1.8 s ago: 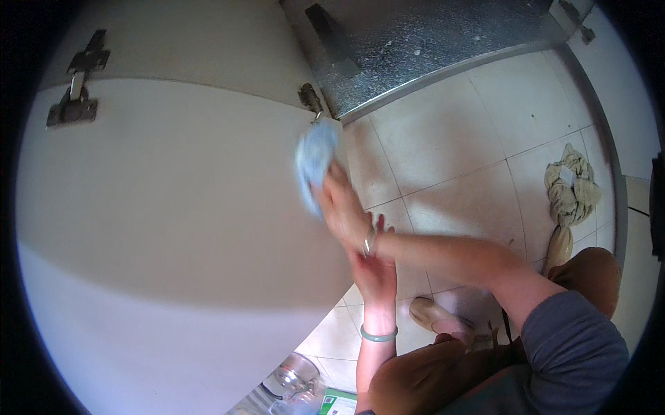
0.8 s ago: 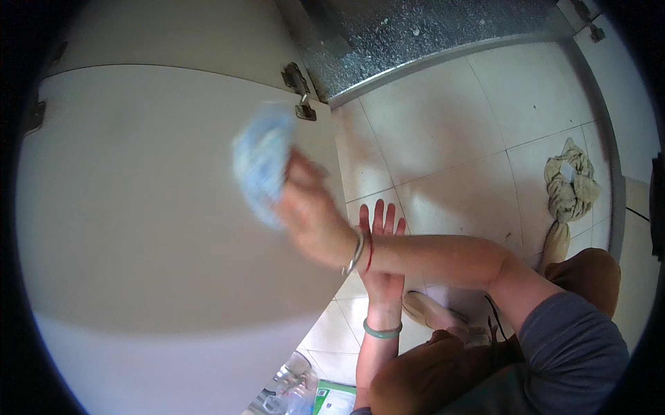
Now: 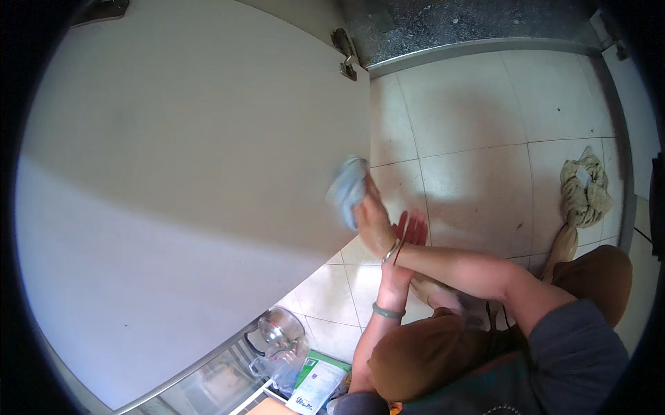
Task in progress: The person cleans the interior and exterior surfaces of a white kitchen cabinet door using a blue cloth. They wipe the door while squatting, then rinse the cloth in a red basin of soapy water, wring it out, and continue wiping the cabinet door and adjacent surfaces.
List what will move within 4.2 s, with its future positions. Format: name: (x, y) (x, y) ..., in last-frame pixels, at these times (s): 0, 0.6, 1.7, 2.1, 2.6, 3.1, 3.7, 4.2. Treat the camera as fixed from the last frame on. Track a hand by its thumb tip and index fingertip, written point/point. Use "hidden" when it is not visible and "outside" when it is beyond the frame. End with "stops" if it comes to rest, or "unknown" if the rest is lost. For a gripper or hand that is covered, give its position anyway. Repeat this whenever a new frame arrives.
light blue cloth: (349, 191) (328, 257) (350, 263) (273, 313) (259, 320) (366, 228) (358, 236) (375, 164)
white cabinet door with metal edge: (203, 182) (203, 182) (203, 182) (203, 182) (203, 182) (203, 182) (225, 196) (223, 193)
left hand: (385, 226)/(397, 210) (361, 242)/(373, 224) (365, 250)/(370, 232) (347, 254)/(355, 236) (355, 255)/(366, 243) (347, 255)/(346, 244) (343, 258)/(335, 245) (343, 264)/(335, 248)
right hand: (345, 200)/(345, 172) (331, 259)/(329, 260) (351, 265)/(347, 264) (298, 318)/(293, 315) (280, 326)/(279, 323) (370, 216)/(368, 210) (352, 235)/(361, 219) (374, 141)/(373, 147)

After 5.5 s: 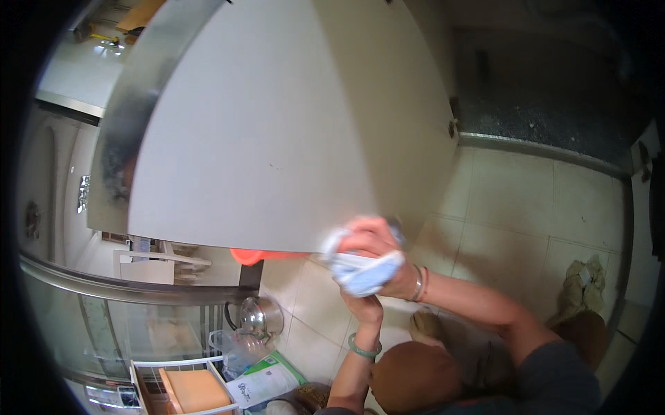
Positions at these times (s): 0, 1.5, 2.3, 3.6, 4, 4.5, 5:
light blue cloth: (361, 265) (356, 221) outside (121, 245) (175, 106) (198, 54) outside
white cabinet door with metal edge: (306, 140) (309, 95) (283, 117) (393, 106) (431, 130) (439, 144) (459, 153)
left hand: (346, 274)/(347, 249) (282, 288)/(285, 221) (169, 287)/(179, 216) (224, 277)/(210, 233) (200, 276)/(210, 226) (189, 310)/(266, 304) (194, 284)/(218, 259)
right hand: (353, 266)/(351, 253) (350, 236)/(338, 228) outside (115, 286)/(113, 246) (162, 110)/(148, 93) (178, 21)/(180, 37) outside

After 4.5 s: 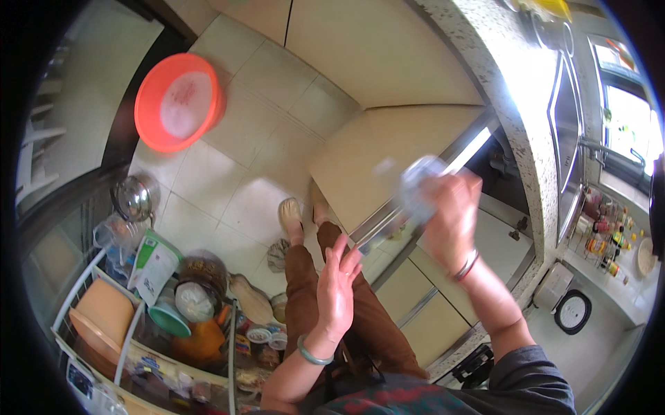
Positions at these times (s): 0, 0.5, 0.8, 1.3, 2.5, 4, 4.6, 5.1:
light blue cloth: (418, 187) (445, 124) (354, 232) (393, 202) (264, 199) (182, 109) (180, 117) (191, 115)
white cabinet door with metal edge: (387, 161) (391, 166) (406, 161) (404, 171) (408, 159) stops
left hand: (330, 254)/(341, 236) (342, 243)/(371, 235) (341, 244)/(372, 235) (342, 237)/(379, 232) (245, 231)/(275, 221) (174, 105)/(188, 101) (178, 112)/(187, 109) (179, 106)/(187, 107)
right hand: (434, 208)/(427, 189) (459, 139)/(458, 122) (382, 239)/(385, 235) (417, 201)/(420, 197) (262, 190)/(269, 190) (173, 120)/(178, 109) (175, 111)/(176, 109) (207, 111)/(211, 110)

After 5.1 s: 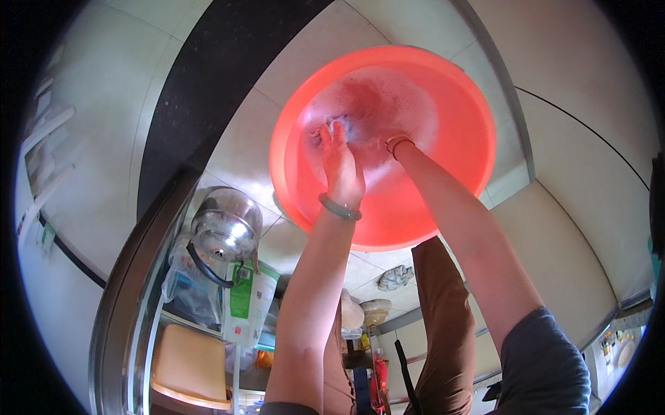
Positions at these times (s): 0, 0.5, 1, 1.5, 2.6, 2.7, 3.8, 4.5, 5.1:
light blue cloth: (341, 131) (377, 167) (353, 141) (353, 157) (370, 141) (372, 157) (422, 224) (393, 209) (372, 174)
left hand: (332, 121)/(336, 115) (352, 159)/(369, 149) (322, 142)/(328, 130) (338, 122)/(361, 117) (353, 130)/(366, 132) (351, 126)/(371, 130) (432, 236)/(449, 227) (412, 210)/(401, 214) (391, 195)/(378, 179)
right hand: (368, 127)/(368, 121) (324, 222)/(339, 207) (372, 111)/(374, 108) (348, 199)/(355, 184) (371, 151)/(376, 140) (373, 171)/(377, 159) (407, 162)/(378, 155) (369, 148)/(373, 177) (377, 123)/(374, 136)

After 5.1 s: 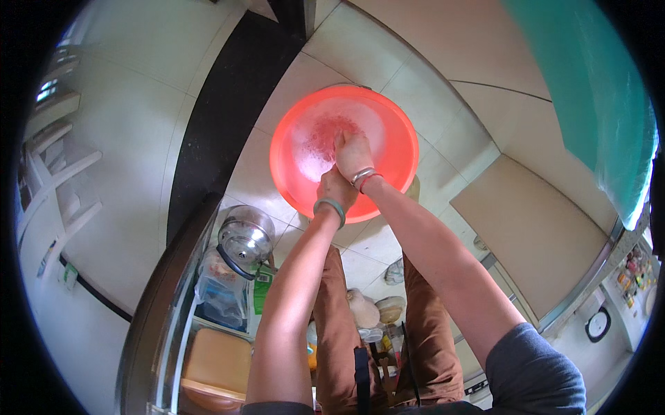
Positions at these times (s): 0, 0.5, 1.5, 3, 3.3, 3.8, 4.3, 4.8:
light blue cloth: (341, 168) (339, 163) (550, 352) (548, 338) (565, 336) (553, 321) (550, 300) (539, 320)
left hand: (357, 181)/(348, 173) (343, 177)/(328, 152) (550, 358)/(557, 345) (565, 326)/(550, 318) (566, 344)/(565, 320) (556, 312)/(565, 292) (553, 295)/(554, 282) (542, 310)/(545, 299)
right hand: (335, 134)/(337, 143) (337, 135)/(340, 146) (546, 353)/(555, 334) (559, 330)/(564, 321) (558, 345)/(558, 342) (558, 325)/(557, 308) (555, 302)/(552, 295) (545, 316)/(540, 312)

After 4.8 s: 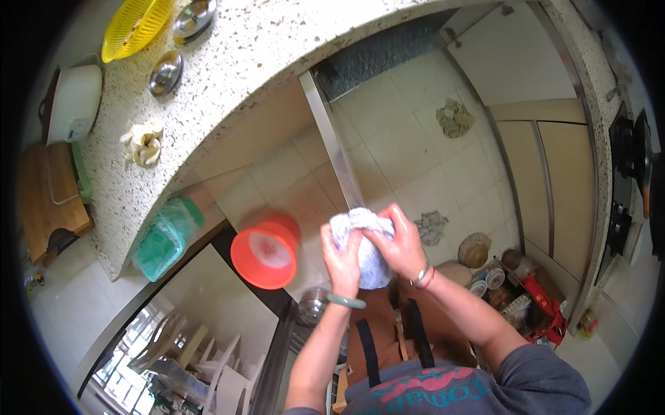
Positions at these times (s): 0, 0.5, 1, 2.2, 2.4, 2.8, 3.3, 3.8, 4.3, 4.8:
light blue cloth: (364, 241) (346, 198) (340, 180) (369, 222) (375, 226) (393, 243) (388, 259) (356, 215) (359, 219) (355, 205)
left hand: (357, 228)/(343, 220) (337, 179)/(326, 174) (329, 155)/(319, 152) (327, 253)/(310, 213) (333, 242)/(300, 202) (326, 265)/(318, 257) (391, 281)/(380, 239) (350, 229)/(318, 197) (358, 228)/(360, 217) (358, 214)/(351, 200)
right hand: (366, 229)/(380, 219) (348, 178)/(366, 171) (340, 161)/(358, 157) (462, 205)/(461, 203) (462, 207)/(466, 209) (504, 211)/(515, 208) (422, 299)/(425, 277) (374, 227)/(386, 191) (371, 231)/(375, 215) (368, 214)/(375, 205)

